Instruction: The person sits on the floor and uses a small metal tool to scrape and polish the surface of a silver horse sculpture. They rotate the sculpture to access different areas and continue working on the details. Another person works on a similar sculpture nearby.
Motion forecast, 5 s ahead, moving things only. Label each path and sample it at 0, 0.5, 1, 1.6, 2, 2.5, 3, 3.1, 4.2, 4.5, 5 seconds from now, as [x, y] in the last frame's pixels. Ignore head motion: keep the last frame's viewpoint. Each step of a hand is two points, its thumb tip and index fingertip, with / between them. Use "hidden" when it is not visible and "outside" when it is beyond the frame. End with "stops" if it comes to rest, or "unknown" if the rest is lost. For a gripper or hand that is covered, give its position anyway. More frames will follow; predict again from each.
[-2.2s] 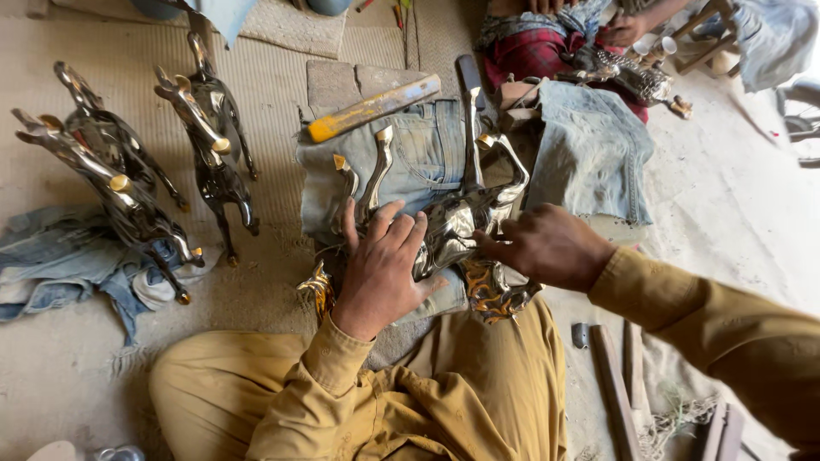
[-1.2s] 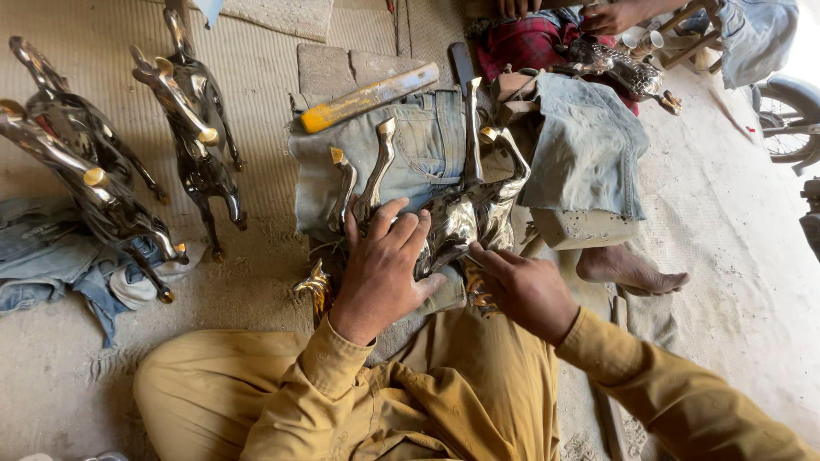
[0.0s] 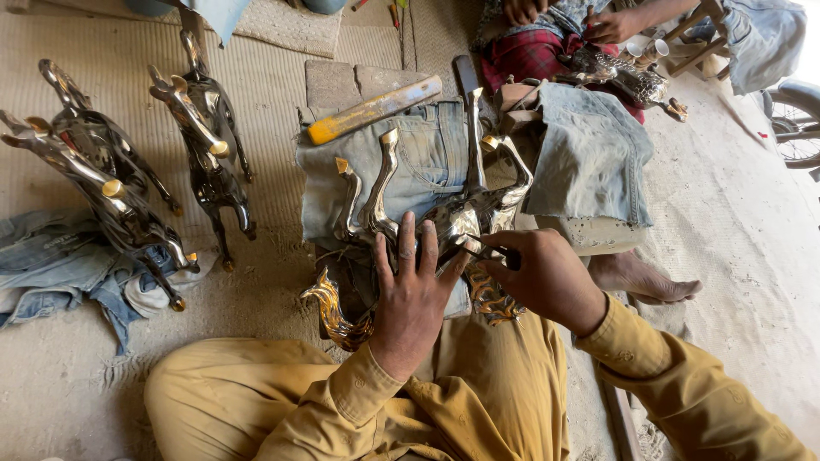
small two-pronged metal tool: [493, 254] [492, 244] [490, 244] [492, 245] [489, 250] [492, 245] [489, 247] [487, 247] [489, 249] [488, 249] [480, 240]
left hand: [446, 278]/[473, 237] [453, 275]/[481, 236] [461, 278]/[479, 233] [455, 280]/[475, 236] [451, 282]/[471, 235] [454, 281]/[479, 237] [457, 282]/[478, 235] [455, 284]/[476, 235] [455, 282]/[477, 234] [453, 283]/[472, 241] [429, 249]/[408, 211]
right hand: [487, 266]/[482, 244] [495, 250]/[478, 238] [498, 254]/[476, 238] [484, 260]/[479, 238] [484, 262]/[479, 241] [497, 251]/[479, 236] [501, 253]/[474, 240] [502, 251]/[474, 240] [486, 260]/[477, 237] [484, 263]/[481, 240] [476, 251]/[485, 253]

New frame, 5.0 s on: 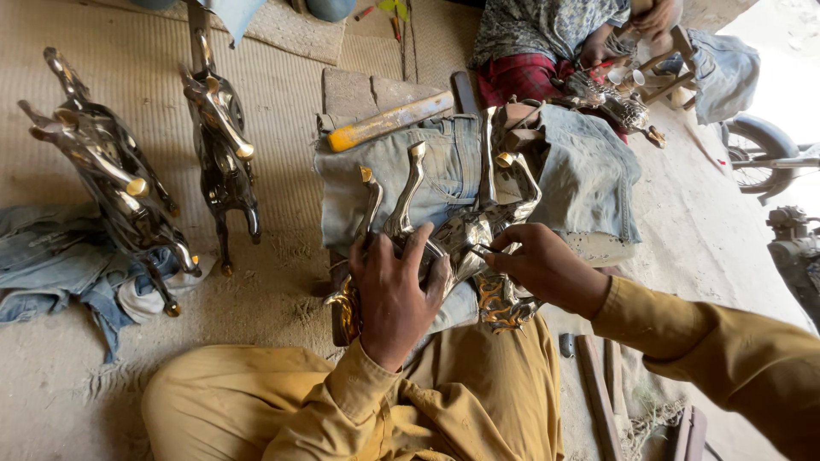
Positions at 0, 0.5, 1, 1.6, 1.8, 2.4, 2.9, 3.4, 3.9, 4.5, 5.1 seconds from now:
silver horse sculpture with gold mane: [451, 243] [452, 244] [462, 244] [467, 248] [451, 240] [434, 246] [428, 255] [424, 256] [423, 259] [452, 256] [436, 255]
small two-pronged metal tool: [489, 251] [496, 261] [526, 259] [561, 256] [547, 303] [525, 304] [524, 308] [517, 292] [521, 288] [513, 273] [500, 297]
left hand: [447, 259]/[426, 222] [448, 270]/[436, 239] [446, 271]/[435, 239] [439, 264]/[430, 234] [433, 262]/[426, 231] [395, 263]/[385, 232] [482, 286]/[483, 225] [489, 280]/[473, 220] [490, 285]/[483, 230] [455, 285]/[440, 236] [490, 289]/[472, 227]
right hand: [486, 262]/[493, 264] [488, 269]/[491, 259] [506, 236]/[486, 241] [531, 256]/[549, 227] [528, 294]/[552, 276] [500, 303]/[525, 285] [508, 306]/[532, 294] [507, 297]/[520, 279] [509, 292]/[519, 274] [516, 279]/[507, 269] [493, 300]/[508, 284]

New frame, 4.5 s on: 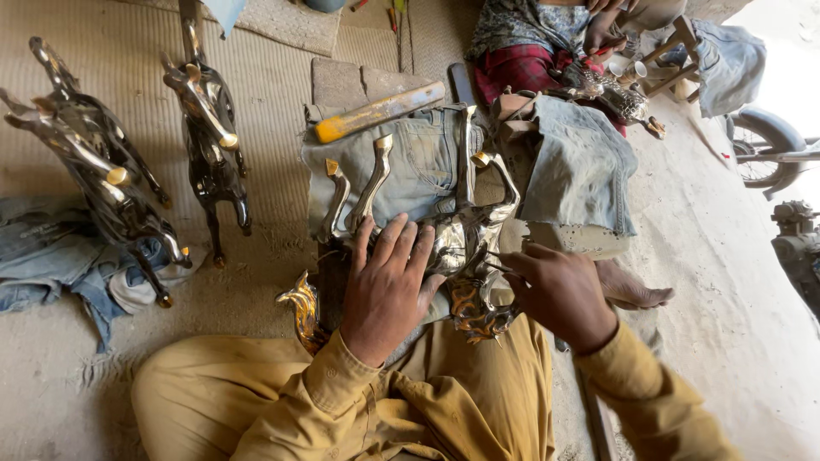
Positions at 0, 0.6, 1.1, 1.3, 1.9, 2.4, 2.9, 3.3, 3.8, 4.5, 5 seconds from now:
silver horse sculpture with gold mane: [439, 247] [425, 246] [419, 248] [436, 241] [441, 248] [442, 248] [441, 240] [444, 243] [441, 242] [402, 233] [410, 239]
small two-pronged metal tool: [504, 265] [490, 289] [492, 293] [500, 279] [504, 260] [514, 272] [508, 281] [511, 286] [511, 293] [513, 300] [497, 301]
left hand: [442, 276]/[427, 226] [480, 281]/[461, 218] [478, 276]/[457, 217] [469, 280]/[461, 229] [445, 287]/[428, 229] [446, 288]/[430, 230] [438, 275]/[433, 230] [444, 290]/[434, 233] [442, 288]/[428, 229] [312, 310]/[272, 286] [304, 286]/[308, 299]
right hand: [506, 270]/[497, 261] [483, 292]/[498, 276] [484, 289]/[497, 274] [493, 284]/[499, 269] [519, 270]/[503, 258] [527, 277]/[532, 286] [506, 273]/[503, 283] [506, 298]/[512, 287] [492, 265]/[504, 268] [494, 297]/[493, 295] [479, 302]/[476, 302]

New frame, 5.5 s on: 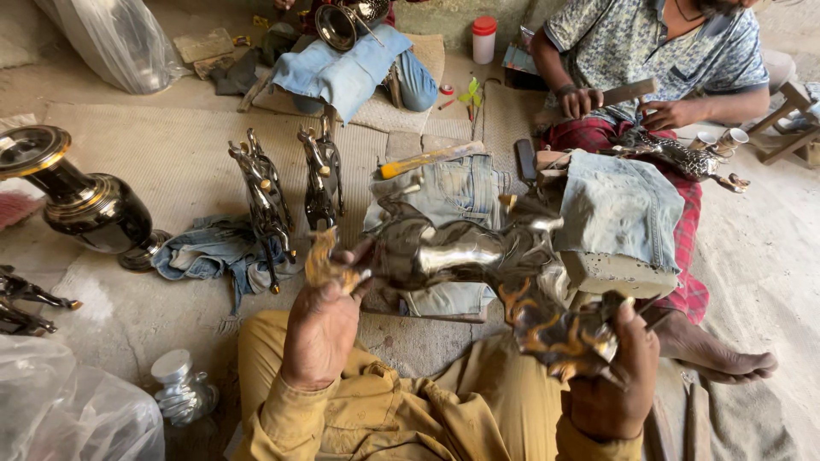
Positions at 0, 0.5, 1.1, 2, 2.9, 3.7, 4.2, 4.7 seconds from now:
silver horse sculpture with gold mane: [455, 251] [443, 227] [448, 200] [371, 274] [368, 262] [237, 270] [128, 256] [88, 252]
small two-pronged metal tool: [641, 327] [592, 210] [538, 270] [473, 311] [465, 330] [418, 420] [431, 386] [424, 384]
left hand: [336, 285]/[338, 251] [358, 205]/[370, 204] [367, 169]/[377, 170] [266, 247]/[292, 233] [425, 277]/[340, 244] [260, 260]/[206, 256] [100, 199]/[13, 212] [55, 188]/outside
right hand: [628, 318]/[597, 318] [590, 200]/[562, 212] [513, 258]/[524, 244] [444, 303]/[466, 284] [438, 310]/[454, 305] [382, 386]/[404, 372] [404, 360]/[419, 349] [397, 365]/[409, 352]

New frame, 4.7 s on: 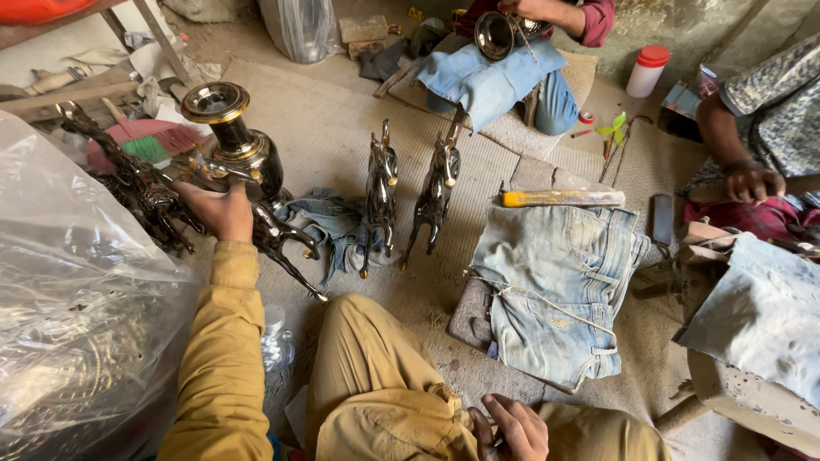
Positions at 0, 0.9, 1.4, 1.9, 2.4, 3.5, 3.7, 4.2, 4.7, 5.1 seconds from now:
silver horse sculpture with gold mane: [243, 205] [232, 223] [243, 233] stops
silver horse sculpture with gold mane: [381, 190] [381, 190] [381, 182] [374, 183] [371, 183] [517, 424] [510, 430] [510, 434] [526, 454] [530, 450]
small two-pronged metal tool: [497, 438] [509, 418] [525, 401] [520, 391] [517, 384] [560, 431] [554, 458] hidden hidden hidden
left hand: [238, 146]/[147, 134] [269, 208]/[206, 204] [401, 205]/[362, 185] [396, 211]/[365, 191] [399, 257]/[352, 228] outside/[484, 417] outside/[499, 416] outside/[512, 366] outside/[557, 391] outside/[525, 419]
right hand: [472, 405]/[490, 398] [484, 398]/[496, 381] [505, 383]/[518, 371] [503, 379]/[511, 369] [496, 371]/[504, 360] [529, 438]/[564, 393] [519, 442]/[557, 395] [523, 446]/[534, 421] outside/[551, 451] [553, 459]/[543, 451]

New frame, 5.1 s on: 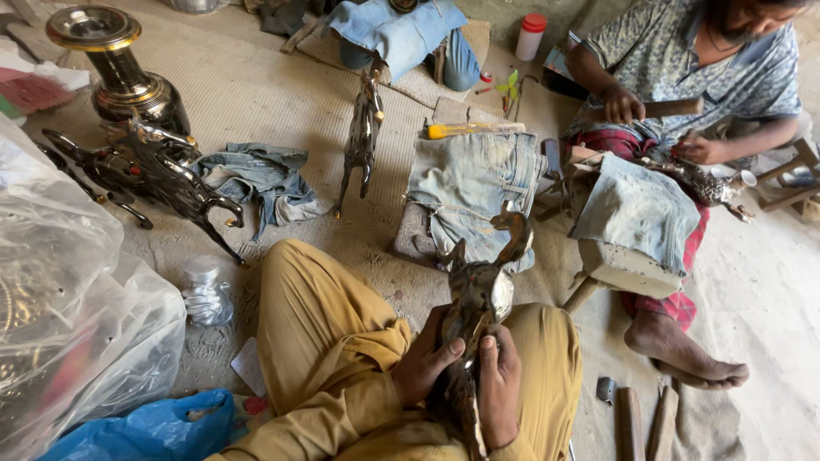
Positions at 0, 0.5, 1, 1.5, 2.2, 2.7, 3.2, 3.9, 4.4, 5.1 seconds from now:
silver horse sculpture with gold mane: [471, 327] [474, 317] [470, 313] [471, 327] [475, 319] [483, 318] [471, 324] [457, 313] [456, 326] [453, 315]
small two-pronged metal tool: hidden hidden hidden hidden [534, 363] [556, 343] [513, 363] [475, 368] [475, 386] [490, 332]
left hand: [461, 339]/[465, 305] [466, 325]/[462, 309] [457, 312]/[464, 300] [466, 338]/[468, 304] [514, 302]/[509, 288] [504, 330]/[503, 257] [480, 323]/[491, 252] [475, 316]/[448, 251] [426, 230]/[428, 217] [459, 245]/[458, 228]
right hand: [489, 334]/[480, 334] [504, 335]/[499, 320] [495, 319]/[479, 311] [484, 350]/[479, 348] [510, 377]/[520, 343] [547, 356]/[547, 329] [499, 382]/[519, 353] [460, 378]/[488, 347] [459, 392]/[472, 358] [475, 336]/[489, 320]

